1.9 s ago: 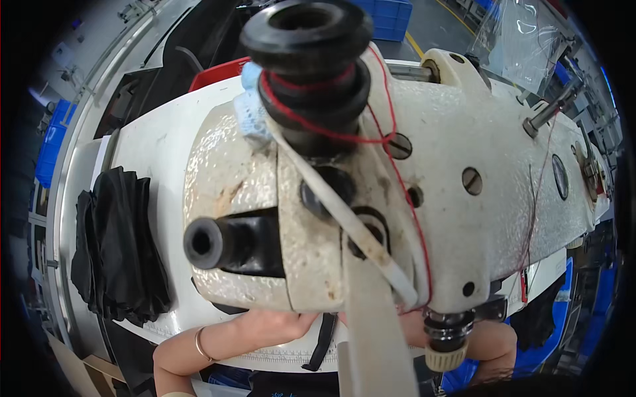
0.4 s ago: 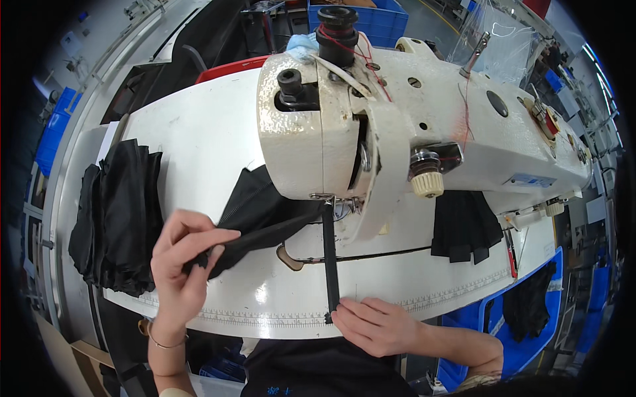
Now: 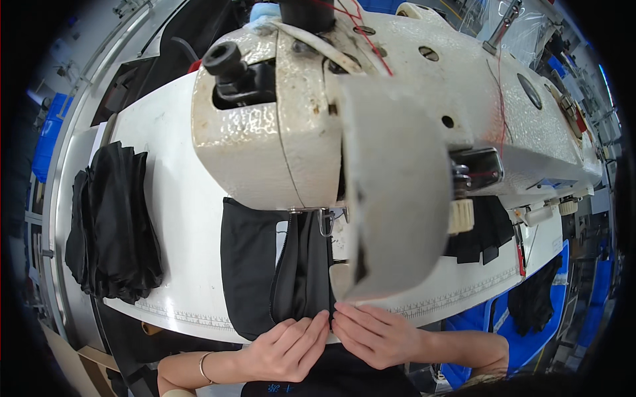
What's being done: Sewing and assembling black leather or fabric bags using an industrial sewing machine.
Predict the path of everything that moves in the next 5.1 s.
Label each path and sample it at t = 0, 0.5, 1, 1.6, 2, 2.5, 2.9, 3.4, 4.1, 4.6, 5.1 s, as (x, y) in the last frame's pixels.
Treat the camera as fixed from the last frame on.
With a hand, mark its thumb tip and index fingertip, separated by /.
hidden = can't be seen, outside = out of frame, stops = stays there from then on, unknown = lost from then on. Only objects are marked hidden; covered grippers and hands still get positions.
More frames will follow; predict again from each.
black fabric pouch piece: (272, 268) (272, 268) (261, 243) (228, 218) (257, 264) (256, 271) (256, 275) hidden hidden hidden hidden
black zipper strip: (329, 273) (328, 271) (327, 270) (329, 272) (327, 293) hidden hidden hidden hidden hidden hidden
left hand: (310, 335)/(318, 324) (313, 334)/(323, 322) (256, 319)/(262, 301) (192, 187)/(205, 184) (290, 332)/(302, 318) (318, 332)/(326, 321) (319, 331)/(329, 320) (306, 280)/(318, 266) (292, 274)/(306, 261) (286, 280)/(302, 264) (289, 281)/(304, 267)
right hand: (353, 337)/(344, 324) (355, 338)/(347, 325) (357, 335)/(347, 324) (354, 336)/(346, 326) (354, 337)/(347, 325) (354, 340)/(347, 327) (356, 338)/(349, 324) (346, 291)/(339, 275) (357, 263)/(352, 247) (353, 263)/(348, 246) unknown

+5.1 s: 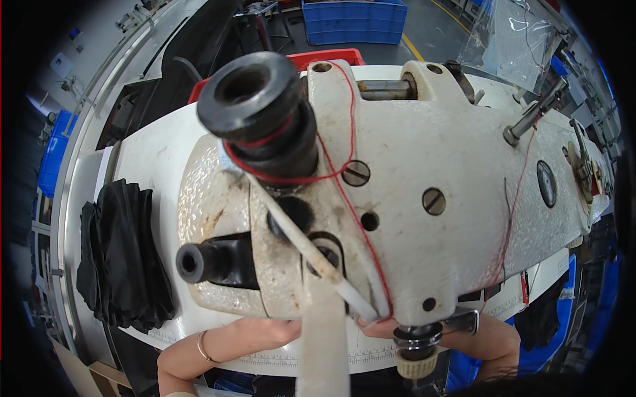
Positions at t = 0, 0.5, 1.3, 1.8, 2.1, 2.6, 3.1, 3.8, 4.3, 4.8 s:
black fabric pouch piece: hidden hidden hidden hidden hidden hidden hidden hidden (256, 184) (250, 230)
left hand: (302, 316)/(317, 305) (301, 318)/(315, 310) (311, 312)/(329, 300) (309, 308)/(325, 297) (302, 313)/(316, 299) (307, 314)/(324, 300) (303, 311)/(327, 297) (304, 293)/(318, 279) (314, 268)/(323, 252) (293, 300)/(305, 287)

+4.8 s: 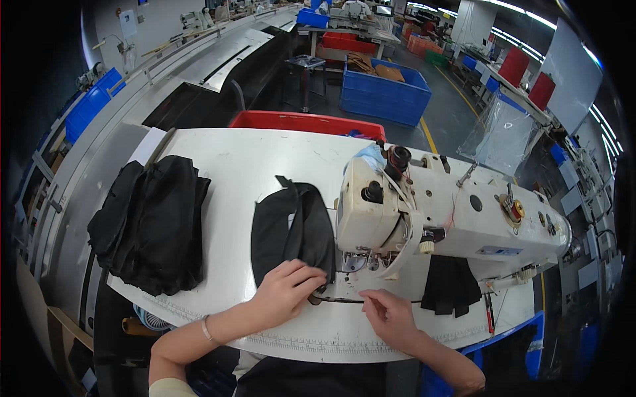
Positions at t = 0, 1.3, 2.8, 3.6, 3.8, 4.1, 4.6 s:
black fabric pouch piece: (291, 232) (296, 305) (297, 320) (301, 323) (300, 324) (301, 326) (306, 330)
left hand: (308, 293)/(323, 281) (298, 360)/(306, 351) (295, 366)/(307, 364) (297, 370)/(304, 370) (295, 367)/(305, 370) (288, 358)/(304, 368) (293, 370)/(298, 365)
right hand: (362, 306)/(361, 295) (333, 363)/(328, 357) (329, 379)/(319, 377) (319, 384)/(317, 376) (318, 385)/(317, 376) (317, 381)/(317, 370) (323, 378)/(321, 371)

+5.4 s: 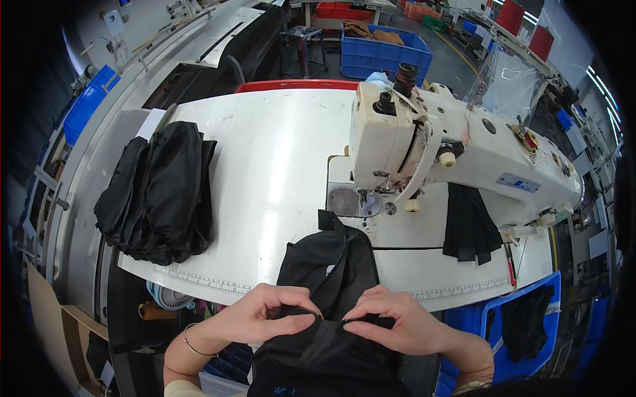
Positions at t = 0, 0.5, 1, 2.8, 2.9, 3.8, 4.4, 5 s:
black fabric pouch piece: (327, 280) (330, 281) (331, 281) (490, 324) (545, 323) hidden hidden hidden
black fabric pouch piece: hidden hidden hidden hidden hidden (99, 194) (177, 96) (232, 239)
left hand: (312, 322)/(319, 320) (308, 330)/(320, 322) (294, 341)/(312, 346) (357, 355)/(362, 356) (345, 323)/(353, 325) (262, 278)/(273, 267) (166, 223)/(154, 203) (288, 286)/(281, 256)
right hand: (350, 333)/(346, 323) (356, 335)/(351, 325) (359, 333)/(358, 333) (476, 354)/(478, 330) (524, 358)/(537, 341) (476, 307)/(476, 311) (238, 95)/(235, 92) (249, 333)/(239, 308)

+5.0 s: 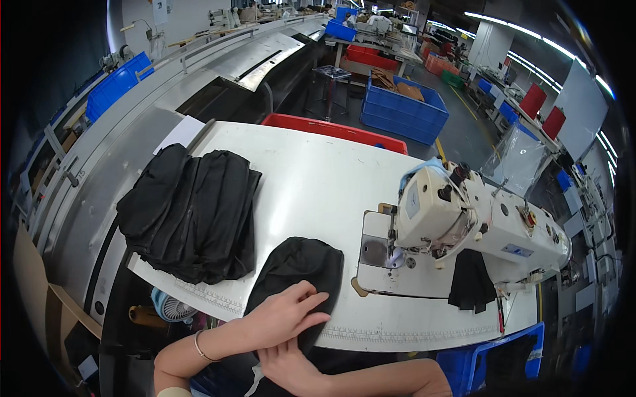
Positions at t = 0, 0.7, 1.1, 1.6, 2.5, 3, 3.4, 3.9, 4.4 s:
black fabric pouch piece: (296, 278) (291, 292) (298, 292) (300, 299) (308, 302) (308, 304) (304, 307) (303, 310) (303, 312)
left hand: (326, 322)/(321, 295) (279, 322)/(293, 303) (303, 343)/(294, 319) (305, 342)/(315, 330) (262, 327)/(272, 324) (254, 327)/(264, 325) (254, 333)/(264, 333) (262, 334)/(265, 344) (261, 335)/(266, 347)
right hand: (266, 361)/(260, 336) (327, 306)/(337, 291) (336, 309)/(348, 301) (341, 317)/(351, 307) (344, 320)/(356, 307) (345, 319)/(358, 311) stops

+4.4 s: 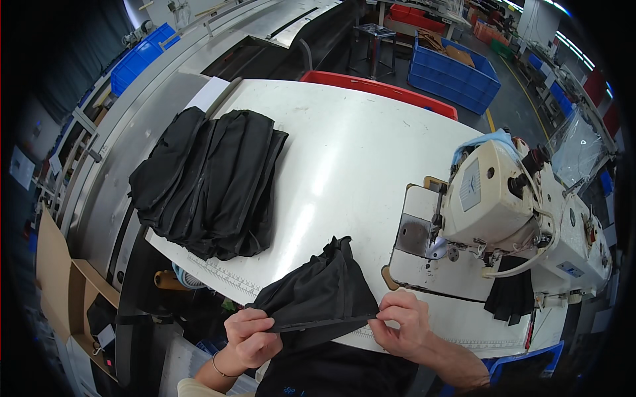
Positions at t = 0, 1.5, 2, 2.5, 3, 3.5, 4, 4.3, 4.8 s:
black fabric pouch piece: (318, 300) (319, 298) (318, 298) (326, 286) (342, 278) (343, 279) (345, 265) stops
black fabric pouch piece: (165, 159) (165, 159) (165, 159) (165, 159) (165, 159) (165, 159) (165, 159) (164, 154) (167, 142)
left hand: (268, 320)/(268, 337) (268, 320)/(270, 335) (267, 320)/(271, 334) (301, 309)/(297, 307) (366, 229)/(377, 212) (361, 226)/(371, 207) (205, 157)/(201, 143) (199, 131)/(192, 122) (170, 128)/(170, 130)
right hand: (366, 315)/(381, 312) (367, 314)/(382, 311) (370, 312)/(381, 311) (376, 293)/(388, 280) (329, 344)/(333, 331) (335, 339)/(336, 332) (382, 326)/(386, 321) (356, 329)/(364, 322) (195, 148)/(204, 122)

